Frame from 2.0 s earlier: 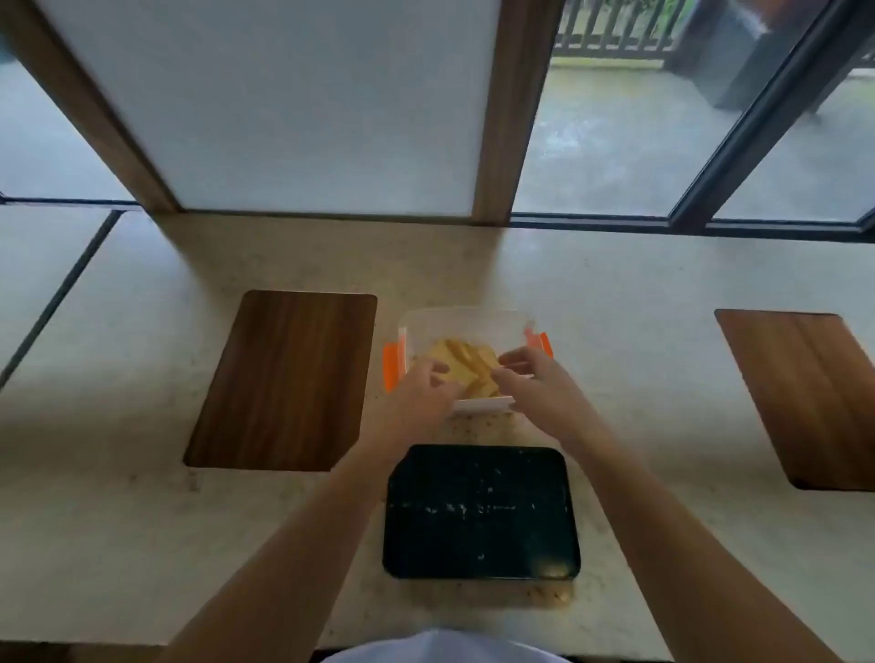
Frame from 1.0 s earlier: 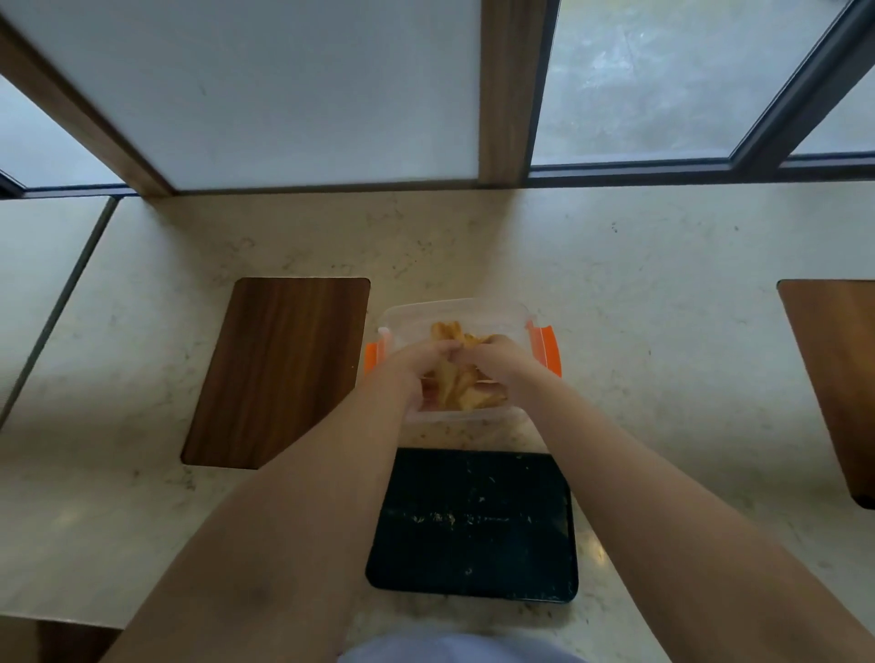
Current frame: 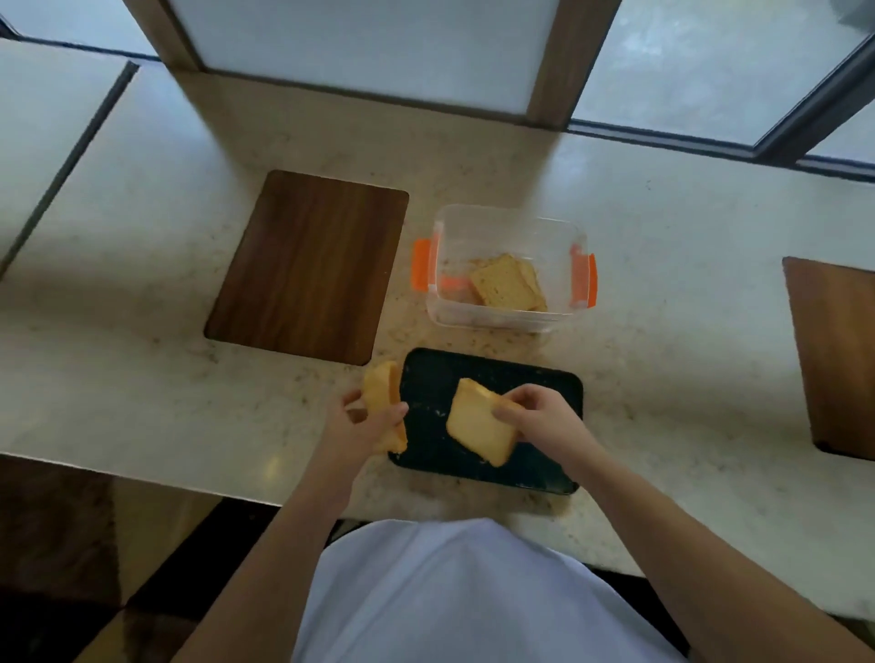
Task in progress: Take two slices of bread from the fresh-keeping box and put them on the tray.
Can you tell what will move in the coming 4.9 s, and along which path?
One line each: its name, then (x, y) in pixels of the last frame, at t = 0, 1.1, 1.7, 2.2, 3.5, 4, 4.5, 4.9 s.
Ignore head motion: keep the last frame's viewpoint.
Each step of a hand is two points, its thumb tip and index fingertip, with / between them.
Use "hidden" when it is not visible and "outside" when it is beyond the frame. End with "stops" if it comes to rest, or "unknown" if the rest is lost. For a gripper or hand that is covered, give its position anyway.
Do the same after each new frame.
slice of bread: (483, 421) (438, 381) (439, 378) (454, 374) stops
slice of bread: (384, 406) (379, 409) (396, 400) (441, 416) (470, 447) (444, 441) (429, 439) (437, 450)
left hand: (408, 403)/(369, 387) (386, 401)/(357, 394) (415, 395)/(379, 380) (466, 437)/(439, 380) (458, 432)/(447, 421) (441, 433)/(420, 412) (428, 423)/(417, 424) (485, 324)/(466, 327)
right hand: (491, 405)/(495, 402) (465, 387)/(486, 378) (447, 395)/(470, 377) (489, 384)/(472, 403) (511, 450)/(515, 435) (481, 445)/(482, 433) (462, 445)/(455, 436) (477, 368)/(480, 379)

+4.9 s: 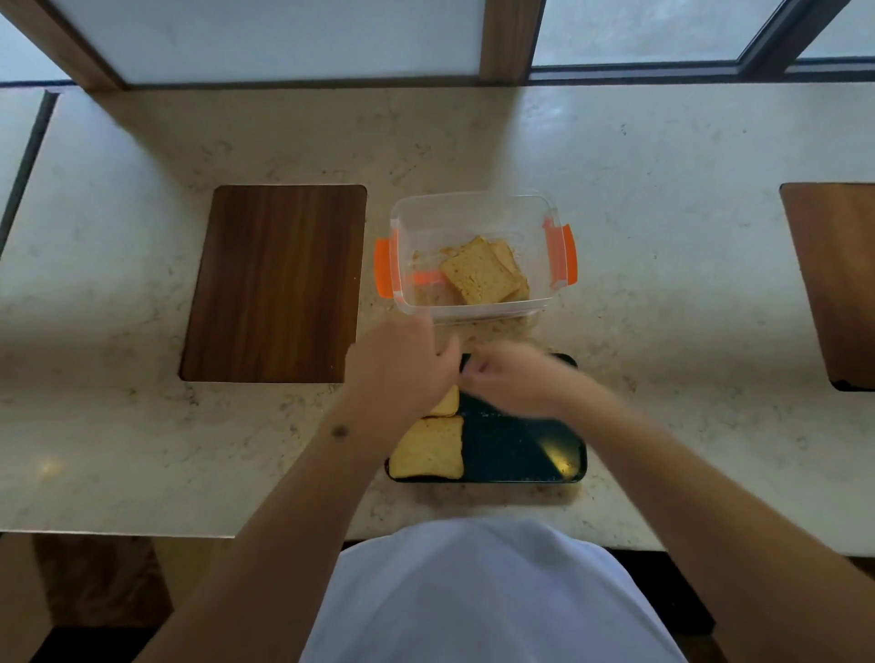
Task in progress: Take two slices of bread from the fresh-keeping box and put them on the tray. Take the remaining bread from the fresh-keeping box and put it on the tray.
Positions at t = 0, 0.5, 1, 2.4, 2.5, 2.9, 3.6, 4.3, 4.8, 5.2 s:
slice of bread: (509, 265) hidden hidden (538, 383) (538, 395) (529, 402) (526, 387) (536, 386) (562, 395) (562, 395)
slice of bread: (479, 271) (487, 286) (487, 279) (505, 393) (498, 406) (482, 407) (493, 391) (507, 396) (520, 376) (537, 396)
left hand: (455, 332)/(436, 336) (478, 248)/(475, 262) (469, 251)/(471, 269) (532, 374)/(497, 366) (524, 389)/(480, 374) (501, 389)/(455, 367) (514, 369)/(463, 350) (529, 371)/(464, 347) (520, 348)/(498, 347) (501, 385)/(492, 378)
right hand: (456, 376)/(463, 384) (483, 256)/(499, 255) (486, 262)/(512, 246) (530, 376)/(527, 361) (537, 390)/(534, 378) (525, 392)/(512, 370) (531, 410)/(528, 359) (528, 409)/(539, 358) (526, 401)/(526, 394) (557, 400)/(561, 392)

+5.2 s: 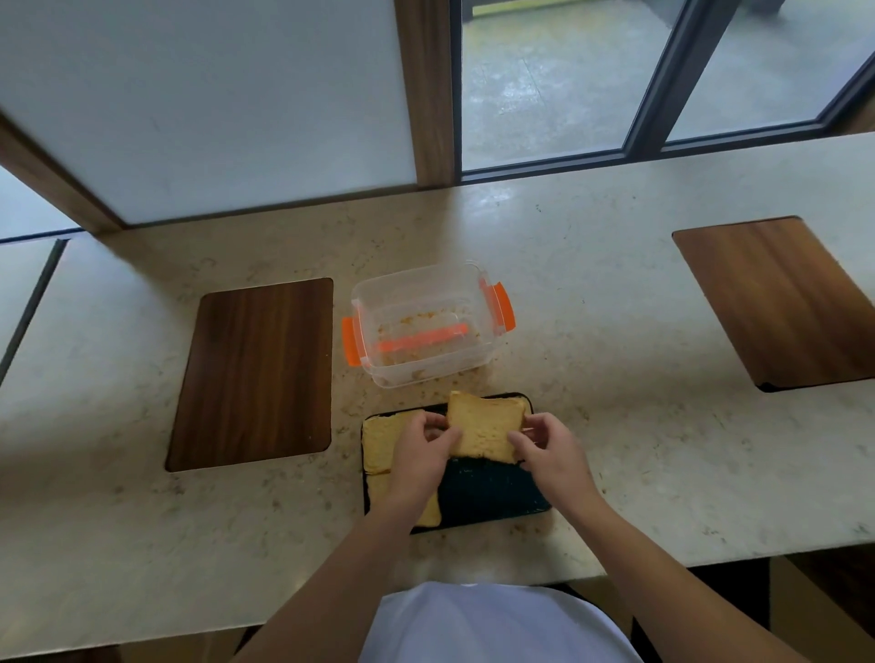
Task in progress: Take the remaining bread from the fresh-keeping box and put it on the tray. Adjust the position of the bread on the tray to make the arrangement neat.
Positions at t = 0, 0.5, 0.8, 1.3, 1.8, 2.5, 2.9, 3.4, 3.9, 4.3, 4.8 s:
slice of bread: (386, 442) (386, 442) (386, 442) (386, 442) (386, 442) (386, 442) (386, 442) (386, 442) (392, 437) (397, 437) (418, 434)
slice of bread: (487, 427) (496, 476) (509, 481) stops
left hand: (459, 425)/(451, 420) (465, 479)/(464, 477) (472, 485)/(479, 488) (478, 463)/(481, 444) (490, 468)/(483, 452) (488, 437)/(463, 427) (485, 439)/(463, 428) (395, 444)/(369, 430) (385, 452)/(387, 463) (389, 450)/(385, 463) (403, 442)/(382, 439)
right hand: (510, 431)/(514, 424) (524, 462)/(526, 460) (537, 472)/(540, 475) (535, 474)/(523, 443) (533, 452)/(530, 432) (515, 440)/(532, 422) (508, 448)/(529, 427) (428, 451)/(443, 421) (412, 457)/(422, 454) (418, 454)/(428, 447) (436, 446)/(449, 440)

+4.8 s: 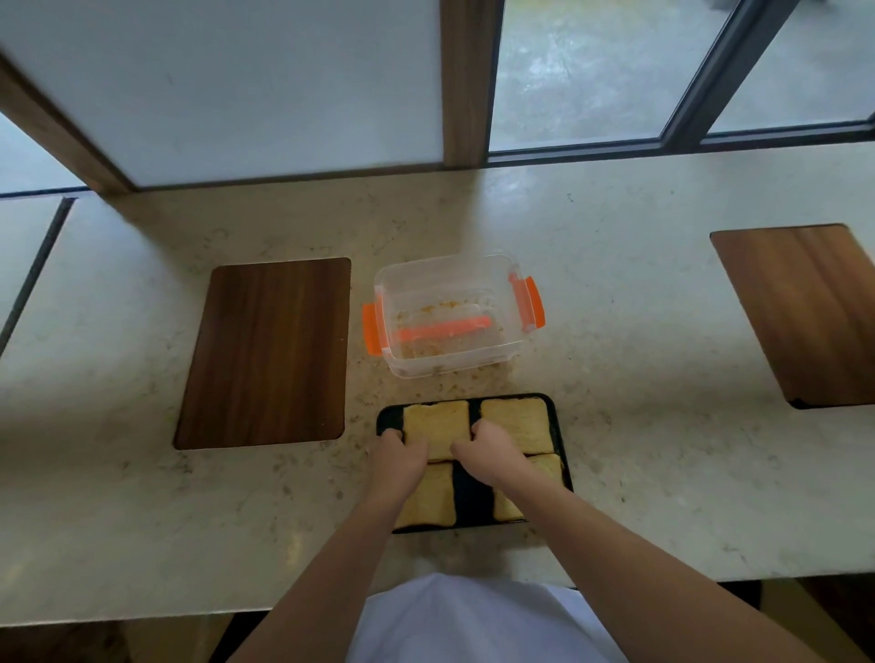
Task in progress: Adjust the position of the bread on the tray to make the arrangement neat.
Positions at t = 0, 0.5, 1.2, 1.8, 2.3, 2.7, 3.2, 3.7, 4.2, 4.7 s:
slice of bread: (518, 424) (518, 424) (518, 424) (518, 424) (518, 424) (518, 424) (515, 423) (513, 424) (499, 427) (501, 428)
left hand: (422, 438)/(398, 431) (411, 469)/(388, 451) (427, 460)/(408, 447) (427, 445)/(404, 430) (418, 449)/(392, 434) (411, 447)/(390, 430) (498, 426)/(474, 405) (504, 426)/(484, 411) (491, 428)/(475, 414) (505, 470)/(501, 467)
right hand: (455, 444)/(466, 437) (445, 487)/(459, 467) (464, 466)/(475, 457) (452, 457)/(467, 443) (441, 459)/(453, 453) (440, 454)/(450, 448) (531, 434)/(542, 414) (527, 436)/(541, 418) (518, 439)/(527, 419) (547, 466)/(553, 447)

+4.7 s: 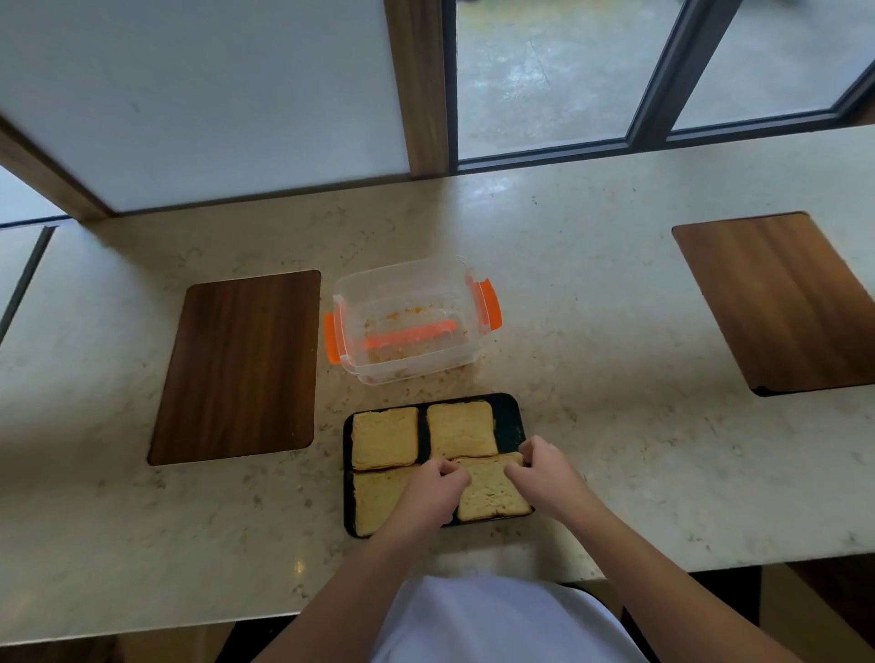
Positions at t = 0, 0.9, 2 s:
slice of bread: (491, 487) (468, 489) (484, 490)
left hand: (465, 470)/(463, 467) (446, 472)/(445, 473) (474, 444)/(448, 429)
right hand: (509, 464)/(518, 446) (483, 475)/(494, 456) (490, 449)/(508, 424)

